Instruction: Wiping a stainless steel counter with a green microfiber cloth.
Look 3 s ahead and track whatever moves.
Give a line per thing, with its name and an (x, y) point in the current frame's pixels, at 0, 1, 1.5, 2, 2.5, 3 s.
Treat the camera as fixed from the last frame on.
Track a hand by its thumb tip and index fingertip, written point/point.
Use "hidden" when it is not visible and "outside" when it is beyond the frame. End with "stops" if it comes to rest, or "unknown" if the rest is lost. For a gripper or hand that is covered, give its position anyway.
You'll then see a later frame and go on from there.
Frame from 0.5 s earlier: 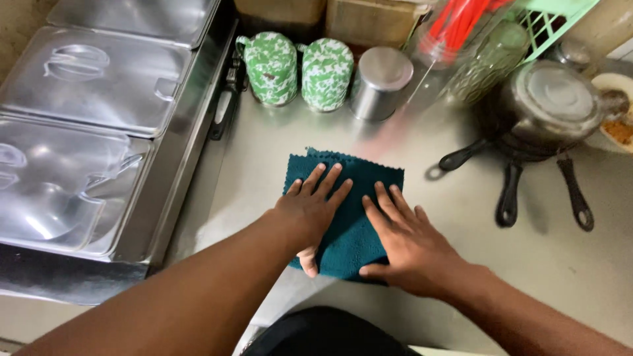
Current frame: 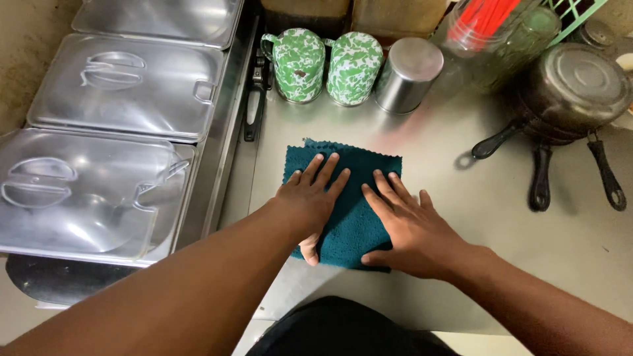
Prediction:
dark green microfiber cloth: (342, 206) (336, 209) (355, 216) (381, 194) (385, 167) (380, 195)
left hand: (309, 266)/(347, 169) (307, 275)/(343, 172) (323, 281)/(364, 180) (354, 256)/(388, 160) (366, 226)/(392, 133) (357, 259)/(384, 162)
right hand: (365, 265)/(366, 186) (362, 271)/(361, 189) (389, 282)/(384, 200) (415, 253)/(408, 174) (414, 220)/(411, 149) (418, 255)/(403, 179)

